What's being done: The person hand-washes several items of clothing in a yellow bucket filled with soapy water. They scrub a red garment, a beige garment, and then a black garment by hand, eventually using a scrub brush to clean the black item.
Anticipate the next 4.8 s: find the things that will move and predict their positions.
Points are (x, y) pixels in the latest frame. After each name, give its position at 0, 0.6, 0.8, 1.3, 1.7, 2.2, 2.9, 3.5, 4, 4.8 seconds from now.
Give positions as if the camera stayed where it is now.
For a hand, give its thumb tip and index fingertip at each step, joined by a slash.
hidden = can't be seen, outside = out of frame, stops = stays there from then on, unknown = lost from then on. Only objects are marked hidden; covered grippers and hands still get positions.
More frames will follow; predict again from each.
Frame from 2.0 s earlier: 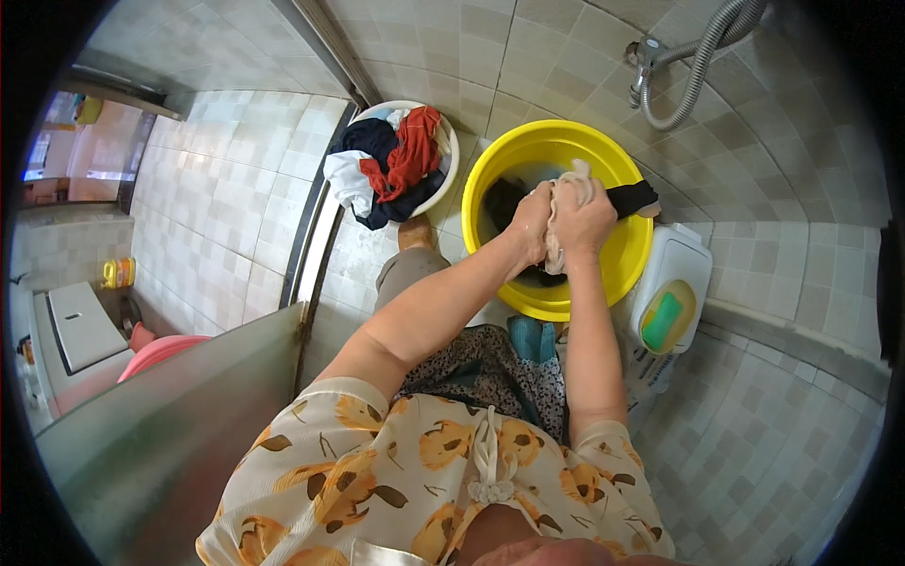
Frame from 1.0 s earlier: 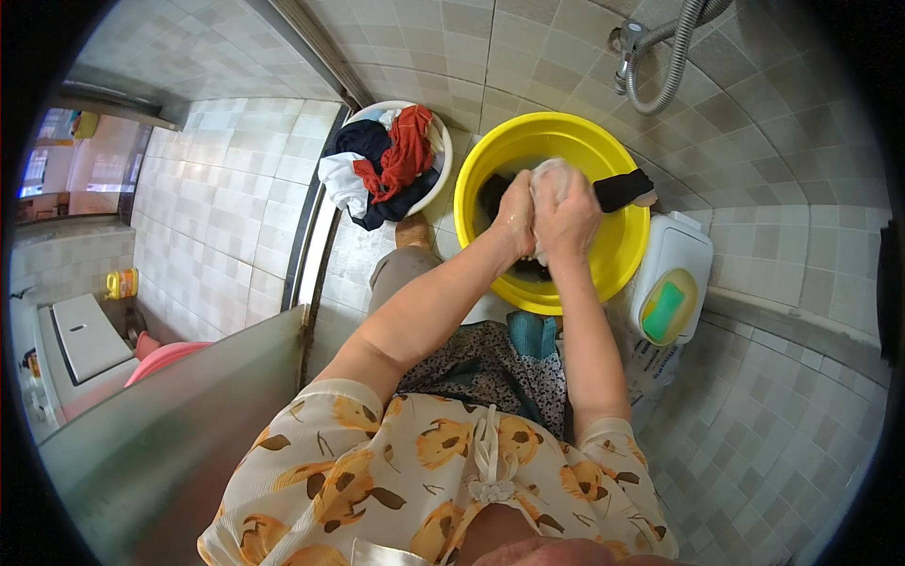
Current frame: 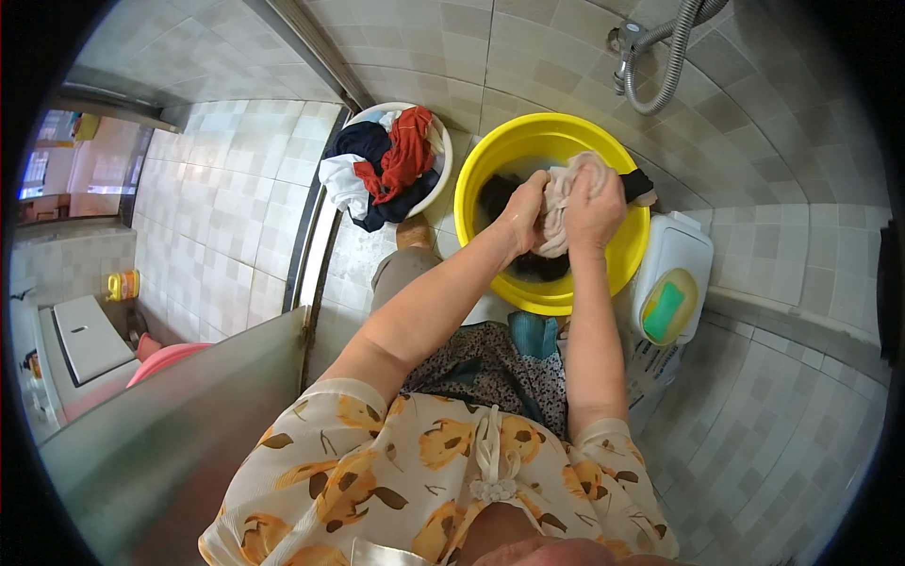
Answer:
beige garment: (564, 201) (555, 197) (559, 202) (563, 202) (569, 208) (576, 180) (573, 178) (580, 214) (580, 206) (563, 213)
left hand: (553, 170)/(571, 181) (558, 178)/(565, 183) (550, 174)/(559, 183) (554, 173)/(570, 182) (560, 179)/(578, 189) (591, 205)/(572, 165) (552, 153)/(569, 146) (570, 198)/(593, 172) (571, 190)/(587, 170) (564, 183)/(576, 191)
right hand: (589, 171)/(598, 166) (556, 185)/(569, 186) (572, 173)/(581, 180) (577, 174)/(583, 183) (585, 171)/(587, 177) (621, 163)/(589, 159) (602, 170)/(576, 168) (558, 197)/(569, 171) (603, 178)/(591, 170) (580, 177)/(589, 172)

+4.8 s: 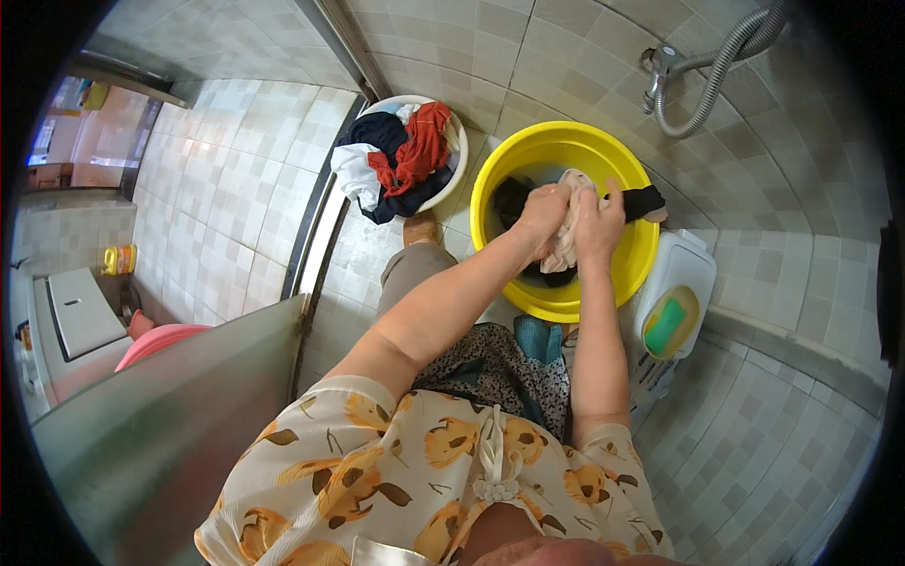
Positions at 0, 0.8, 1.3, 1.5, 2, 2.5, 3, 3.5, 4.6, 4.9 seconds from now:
beige garment: (568, 219) (574, 226) (606, 220) (590, 209) (563, 216) (557, 213) (580, 211) (578, 209) (547, 177) (563, 183)
left hand: (570, 190)/(582, 199) (580, 193)/(583, 203) (586, 210)/(575, 220) (576, 180)/(577, 203) (542, 167)/(567, 187) (550, 178)/(570, 192) (571, 169)/(582, 199) (574, 172)/(571, 171) (540, 164)/(561, 173) (553, 172)/(566, 181)
right hand: (589, 186)/(597, 180) (591, 179)/(576, 175) (643, 190)/(649, 179) (621, 193)/(627, 176) (574, 189)/(582, 188) (573, 184)/(581, 190) (605, 179)/(601, 179) (609, 179)/(591, 160) (534, 190)/(552, 188) (552, 190)/(567, 189)

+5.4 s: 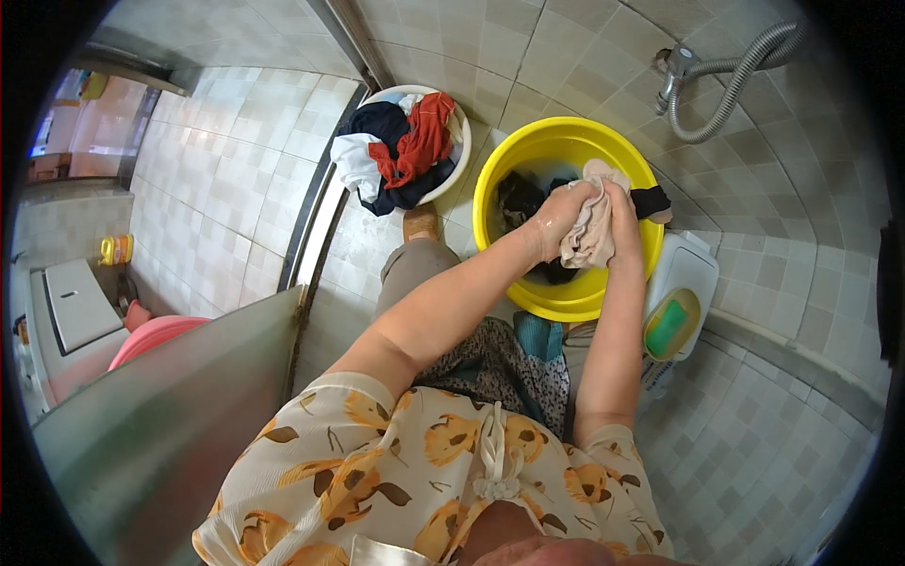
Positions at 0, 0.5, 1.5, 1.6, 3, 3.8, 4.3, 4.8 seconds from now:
beige garment: (593, 221) (536, 183) (592, 220) (576, 208) (547, 192) (539, 185) (600, 202) (589, 171)
left hand: (595, 190)/(608, 201) (544, 167)/(554, 171) (591, 174)/(577, 174) (571, 146)/(567, 156) (561, 159)/(555, 174) (551, 173)/(566, 186) (596, 180)/(600, 180) (594, 185)/(596, 160)
right hand: (610, 183)/(601, 174) (521, 218)/(537, 202) (607, 189)/(604, 167) (579, 198)/(582, 171) (537, 210)/(561, 169) (538, 206)/(553, 193) (639, 188)/(634, 179) (654, 183)/(645, 173)

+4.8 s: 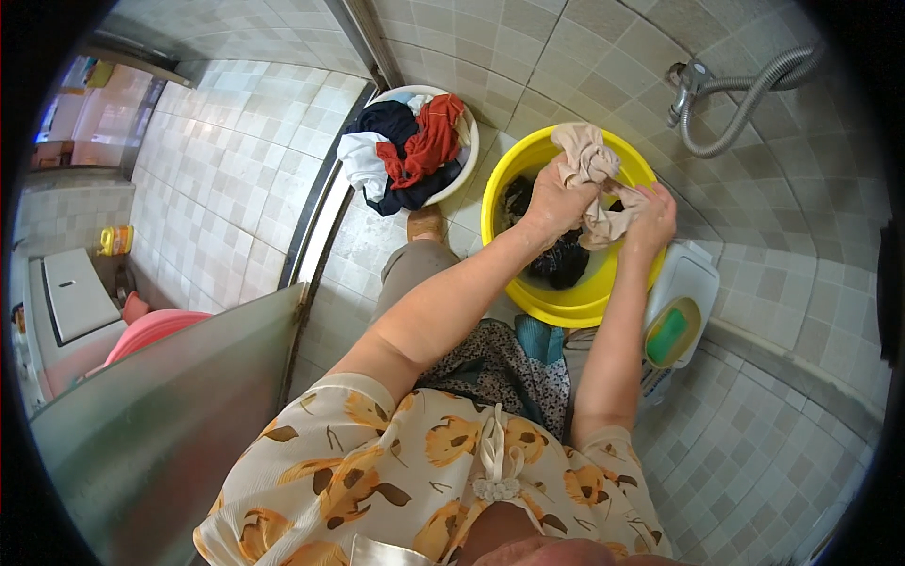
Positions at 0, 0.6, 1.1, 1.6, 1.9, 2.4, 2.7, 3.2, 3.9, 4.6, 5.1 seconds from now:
beige garment: (595, 177) (626, 205) (553, 200) (572, 194) (559, 191) (549, 192) (585, 217) (596, 189) (619, 199) (560, 193) (543, 195)
left hand: (601, 191)/(603, 166) (597, 196)/(606, 174) (574, 171)/(587, 185) (575, 173)/(579, 185) (576, 176)/(579, 180) (563, 171)/(561, 183) (595, 184)/(601, 201) (567, 150)/(577, 166) (578, 163)/(596, 193) (559, 163)/(568, 173) (539, 152)/(552, 183)
right hand: (659, 190)/(650, 180) (667, 192)/(666, 185) (573, 213)/(577, 181) (582, 187)/(600, 177) (551, 204)/(565, 204) (547, 208)/(554, 190) (611, 183)/(608, 192) (622, 186)/(630, 178) (662, 190)/(651, 170) (542, 211)/(560, 215) (545, 211)/(556, 193)

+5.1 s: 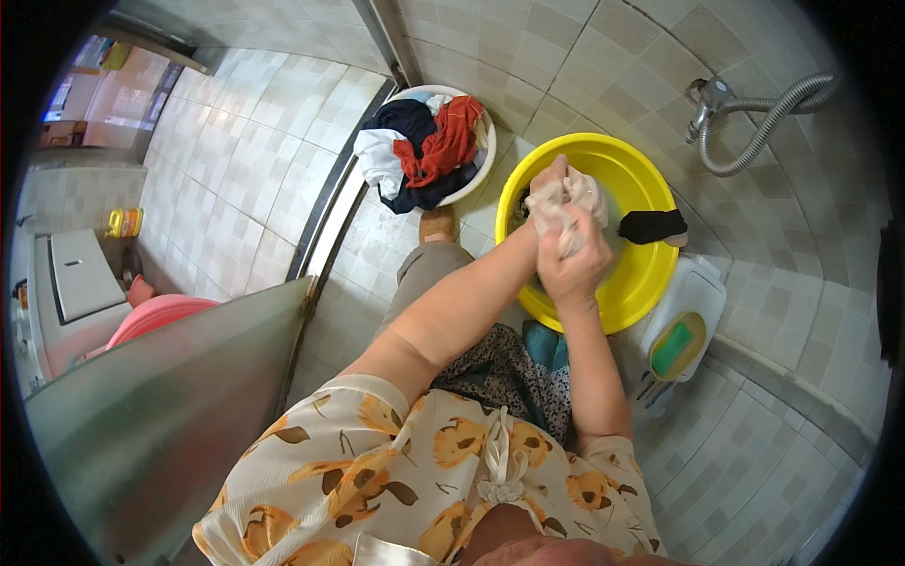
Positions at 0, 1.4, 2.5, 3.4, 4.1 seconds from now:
beige garment: (567, 204) (626, 212) (584, 198) (604, 225) (580, 223)
left hand: (565, 161)/(575, 193) (609, 163)/(636, 179) (573, 163)/(587, 177) (599, 191)/(616, 203) (555, 200)/(533, 197)
right hand: (569, 220)/(581, 203) (675, 203)/(645, 187) (565, 211)/(583, 213) (624, 198)/(625, 204) (609, 211)/(613, 212)

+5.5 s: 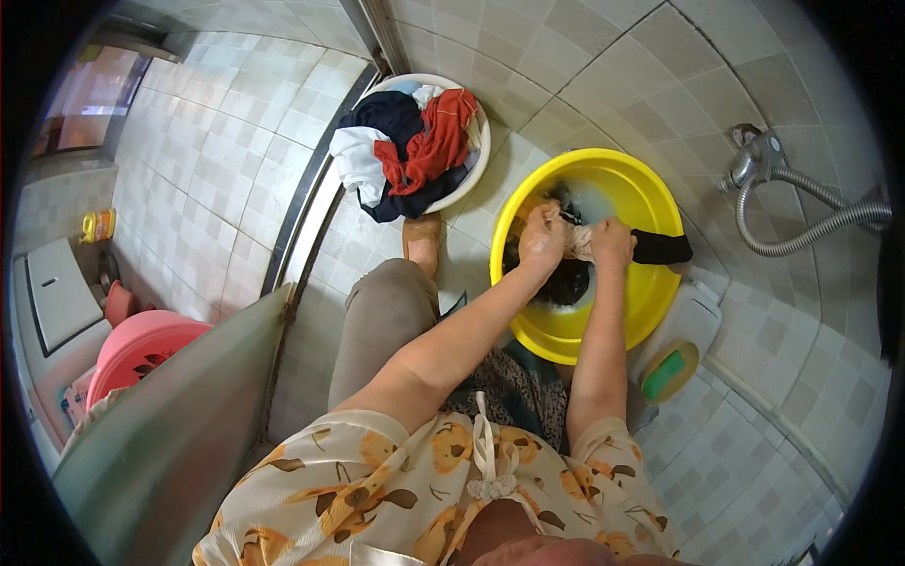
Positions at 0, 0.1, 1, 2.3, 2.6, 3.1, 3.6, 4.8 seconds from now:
beige garment: (574, 239) (552, 225) (548, 235) (638, 244) (638, 245) (667, 242) (669, 250) (459, 149)
left hand: (558, 213)/(550, 212) (546, 221)/(533, 223) (552, 207)/(564, 219) (648, 214)/(650, 207) (644, 231)/(647, 226) (678, 256)/(662, 251) (670, 268)/(683, 236) (473, 125)/(467, 109)
right hand: (603, 221)/(609, 222) (567, 228)/(571, 214) (541, 261)/(547, 246) (668, 251)/(677, 234) (678, 251)/(681, 232) (685, 241)/(667, 222) (665, 242)/(650, 229) (622, 230)/(615, 224)

